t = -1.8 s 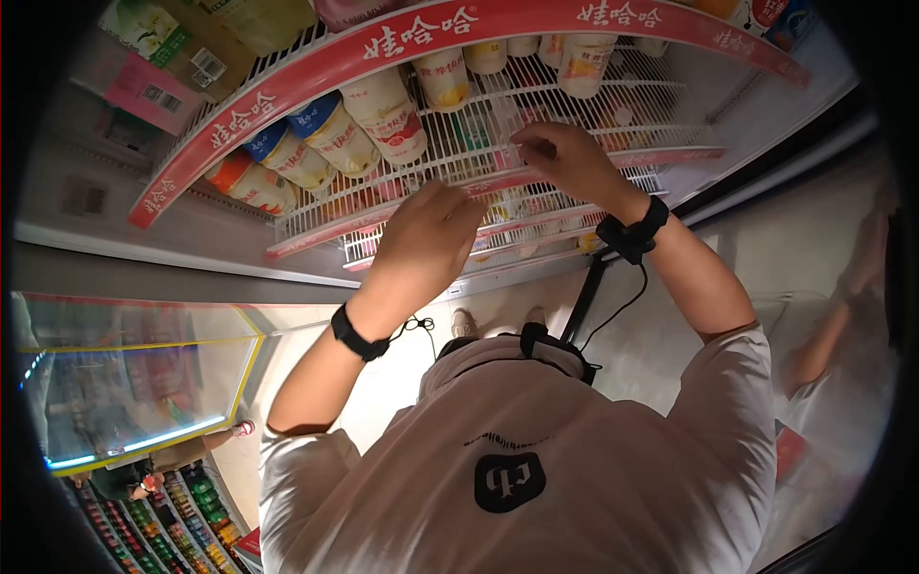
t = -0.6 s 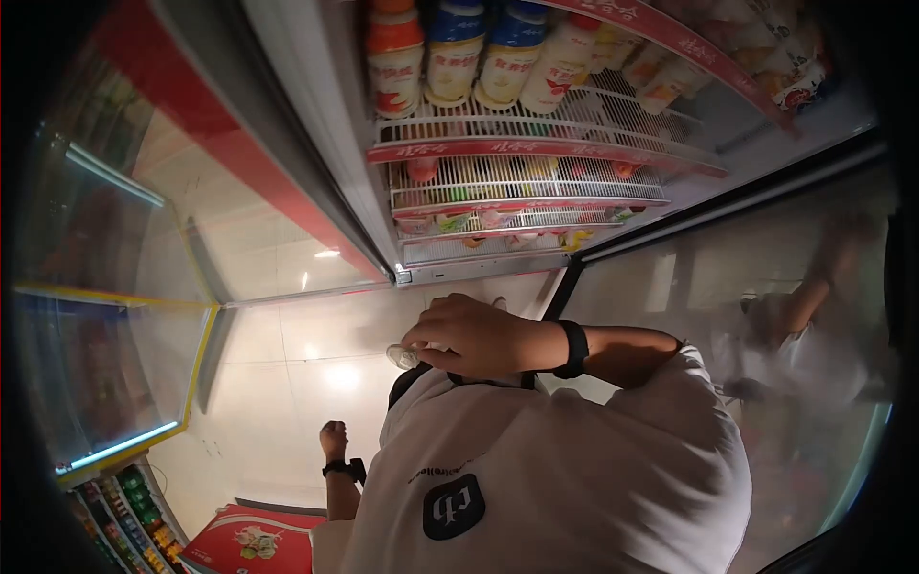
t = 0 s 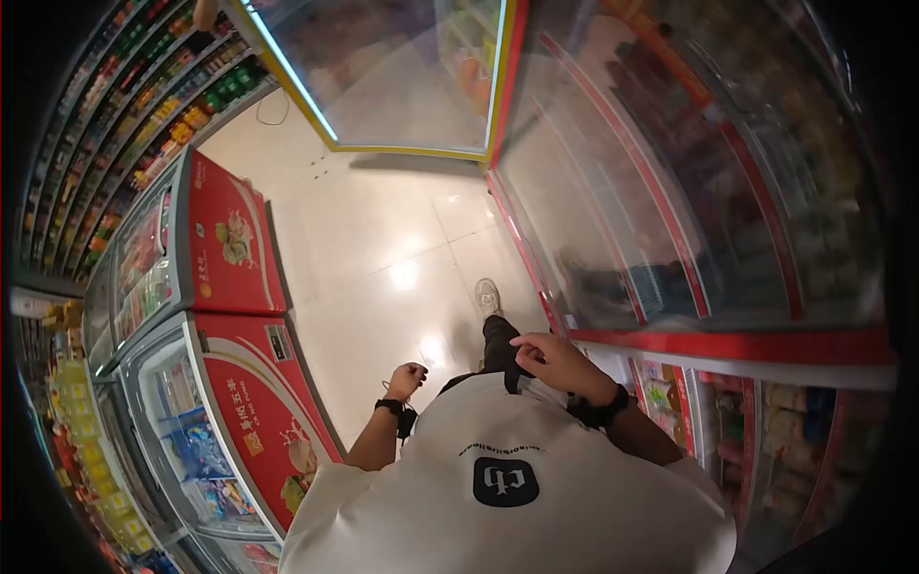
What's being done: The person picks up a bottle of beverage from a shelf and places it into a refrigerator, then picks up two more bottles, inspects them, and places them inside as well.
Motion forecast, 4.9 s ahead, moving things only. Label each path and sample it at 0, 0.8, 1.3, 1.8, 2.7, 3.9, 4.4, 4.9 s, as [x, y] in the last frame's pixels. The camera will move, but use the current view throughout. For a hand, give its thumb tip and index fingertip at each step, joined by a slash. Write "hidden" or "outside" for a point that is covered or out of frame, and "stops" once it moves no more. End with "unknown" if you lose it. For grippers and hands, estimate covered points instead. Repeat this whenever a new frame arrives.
left hand: [421, 366]/[425, 371] [343, 338]/[350, 346] [227, 278]/[232, 279] [252, 224]/[252, 231] [211, 149]/[212, 153] [136, 201]/[138, 200] [116, 209]/[118, 211] [113, 218]/[114, 218]
right hand: [520, 359]/[516, 344] [297, 199]/[298, 200] [236, 184]/[239, 187] [239, 131]/[244, 131] [204, 102]/[209, 102] [136, 149]/[138, 150] [144, 156]/[145, 156] [135, 164]/[136, 164]

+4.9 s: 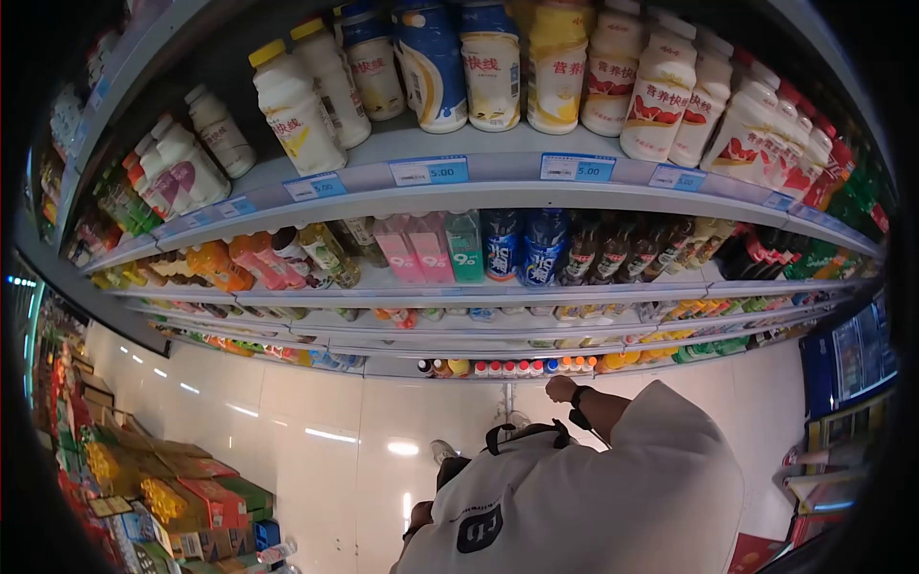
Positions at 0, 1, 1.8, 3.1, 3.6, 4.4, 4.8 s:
white drink bottle with yellow cap: [296, 112] [296, 112] [315, 95] [339, 80] [359, 299] [405, 333] [404, 324]
white drink bottle with yellow cap: [333, 86] [333, 86] [295, 59] [249, 121] [285, 321] [344, 335] [355, 333]
left hand: [434, 509]/[434, 505] [233, 233]/[233, 210] [313, 164]/[300, 106] [215, 127]/[252, 99] [250, 338]/[302, 301] [330, 342]/[362, 325] [343, 337]/[371, 328]
right hand: [547, 398]/[552, 401] [329, 207]/[325, 178] [293, 146]/[324, 98] [311, 82]/[334, 60] [363, 289]/[341, 303] [396, 341]/[403, 309] [410, 336]/[407, 309]

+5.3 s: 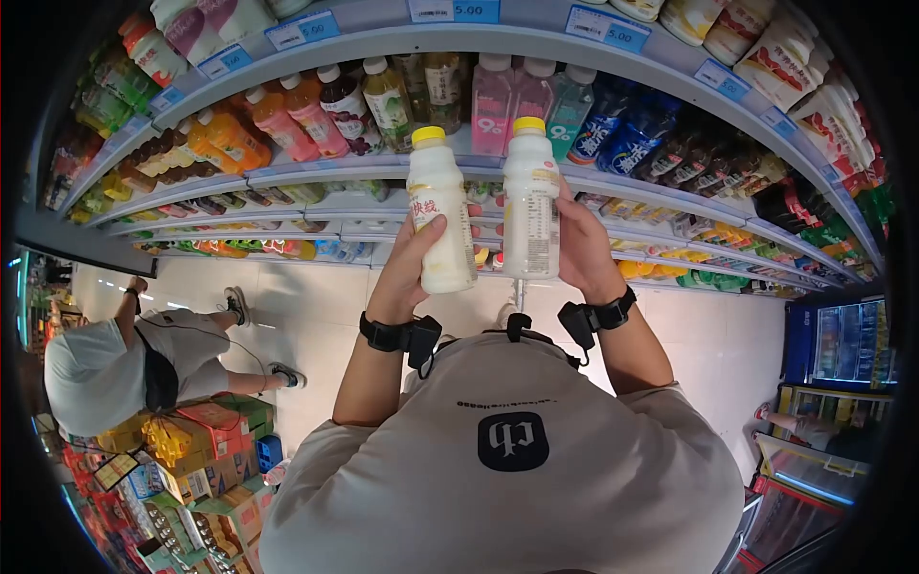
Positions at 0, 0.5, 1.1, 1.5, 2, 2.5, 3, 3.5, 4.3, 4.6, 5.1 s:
white drink bottle with yellow cap: [531, 199] [513, 240] [565, 257] [633, 278] [743, 323] [782, 368] [808, 402] [800, 466] [797, 517] [786, 539] [779, 561]
white drink bottle with yellow cap: [439, 211] [423, 238] [484, 248] [559, 249] [716, 289] [785, 327] [817, 368] [816, 442] [805, 504] [793, 529] [785, 552]
left hand: [433, 208]/[459, 193] [401, 231]/[446, 233] [472, 249]/[484, 232] [547, 247]/[555, 235] [719, 305]/[717, 276] [787, 329]/[785, 328] [820, 370]/[815, 373] [818, 443]/[813, 446] [806, 505]/[802, 508] [796, 528]/[790, 531] [788, 552]/[781, 555]
right hand: [554, 202]/[531, 166] [527, 236]/[496, 229] [560, 273]/[566, 237] [636, 289]/[640, 244] [742, 333]/[746, 301] [785, 363]/[786, 358] [815, 397]/[808, 403] [806, 463]/[797, 471] [801, 515]/[794, 521] [790, 537]/[782, 542] [781, 561]/[777, 562]

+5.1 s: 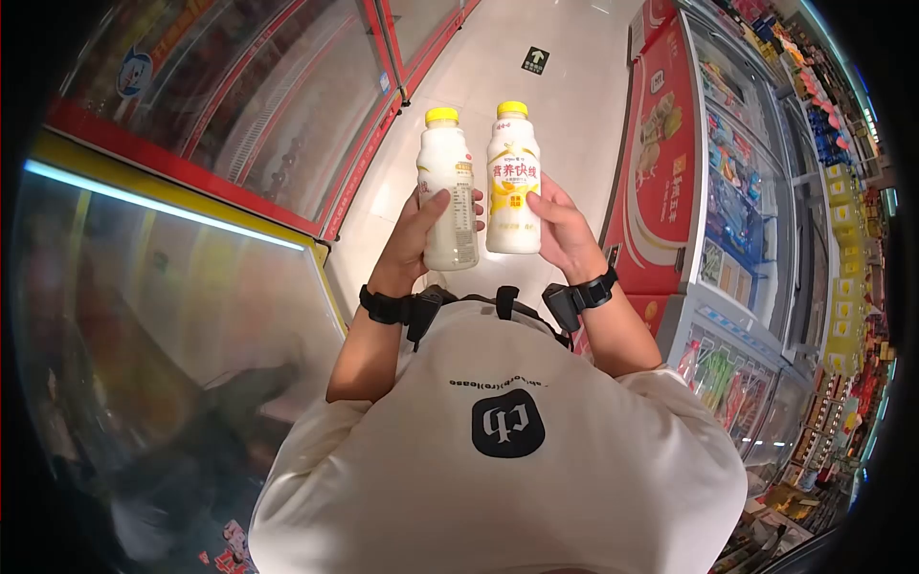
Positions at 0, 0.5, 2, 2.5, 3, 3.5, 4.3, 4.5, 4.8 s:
white drink bottle with yellow cap: [513, 179] [475, 4] outside outside outside outside stops
white drink bottle with yellow cap: [447, 191] [428, 20] outside outside outside outside stops
left hand: [440, 186]/[465, 177] [420, 12]/[444, 23] outside outside outside outside outside stops
right hand: [530, 198]/[509, 160] [486, 5]/[469, 2] outside outside outside outside outside outside outside

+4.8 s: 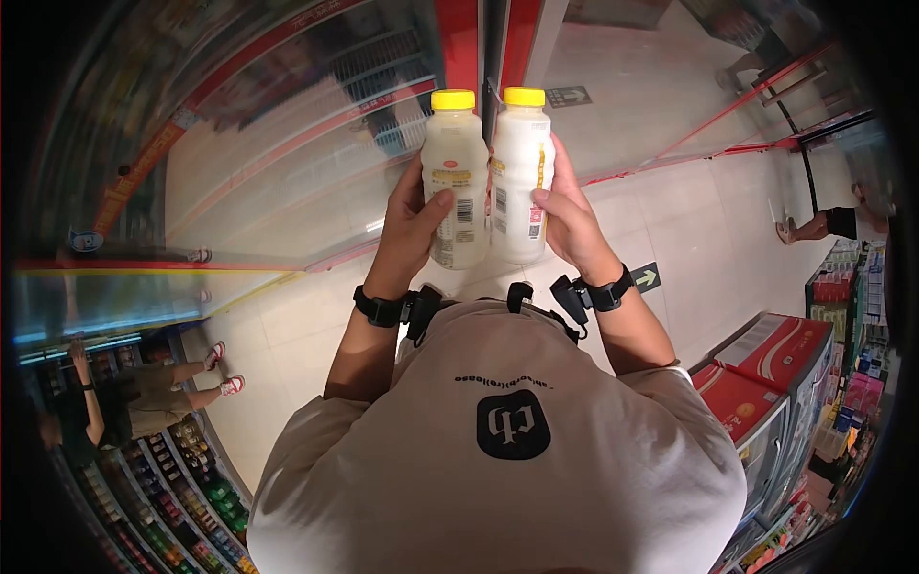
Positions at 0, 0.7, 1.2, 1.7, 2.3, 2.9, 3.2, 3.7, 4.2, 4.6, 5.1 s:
white drink bottle with yellow cap: [520, 177] [518, 178] [536, 185] [540, 184] [568, 127] [539, 59] [537, 49] [526, 57] [515, 59] [605, 174] [731, 411]
white drink bottle with yellow cap: [455, 179] [454, 179] [447, 192] [460, 188] [430, 188] [423, 198] [421, 214] [407, 169] [443, 156] [456, 187] [536, 161]
red-framed glass refrigerator door: [632, 79] [632, 79] [632, 79] [632, 79] [632, 79] [632, 79] [632, 79] [665, 17] [687, 58] [699, 78] [802, 228]
left hand: [452, 191]/[442, 147] [449, 189]/[444, 151] [450, 184]/[456, 160] [453, 187]/[462, 170] [432, 188]/[439, 168] [435, 211]/[422, 175] [435, 229]/[420, 190] [418, 182]/[405, 148] [455, 170]/[444, 132] [472, 203]/[456, 166] [547, 184]/[545, 140]
right hand: [530, 188]/[538, 127] [516, 203]/[533, 134] [534, 194]/[523, 152] [553, 179]/[518, 166] [560, 141]/[547, 112] [523, 99]/[523, 35] [521, 72]/[515, 33] [509, 97]/[514, 35] [500, 88]/[509, 38] [590, 230]/[585, 144] [696, 441]/[742, 378]

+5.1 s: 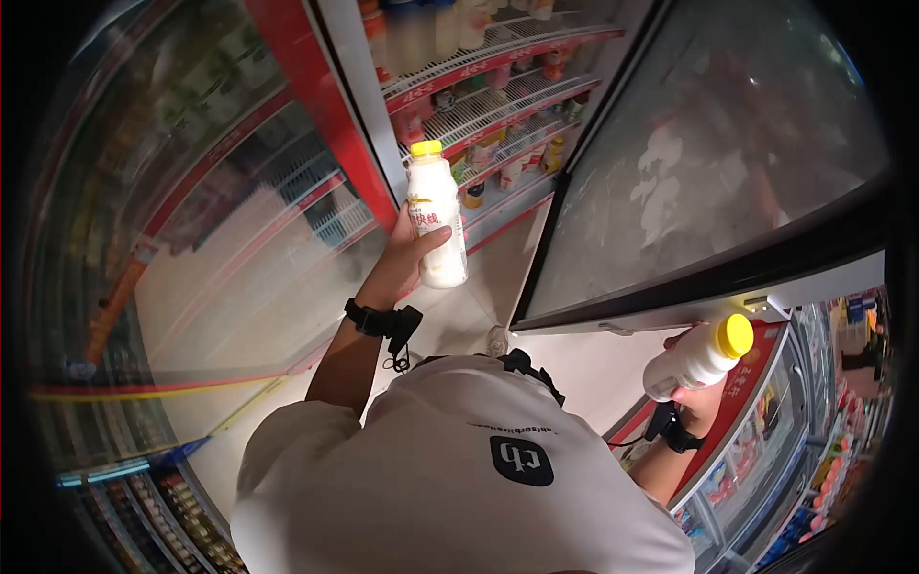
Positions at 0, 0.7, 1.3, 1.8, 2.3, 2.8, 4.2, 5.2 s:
white drink bottle with yellow cap: [695, 359] [591, 185] [576, 80] [570, 19] outside [561, 2] outside outside
white drink bottle with yellow cap: [435, 215] [496, 165] [519, 81] [537, 20] [541, 3] [536, 3] [512, 1] [504, 3]
red-framed glass refrigerator door: [704, 165] [707, 36] stops
left hand: [447, 232]/[439, 194] [507, 184]/[495, 145] [531, 89]/[515, 75] [553, 32]/[533, 14] [561, 18]/outside [554, 14]/outside [524, 12]/[505, 14] [516, 16]/[501, 23]
right hand: [668, 399]/[696, 325] [614, 187]/[586, 165] [580, 73]/[558, 70] [567, 26]/[561, 16] [567, 12]/outside [563, 14]/outside [547, 21]/[541, 11] [540, 22]/[529, 8]

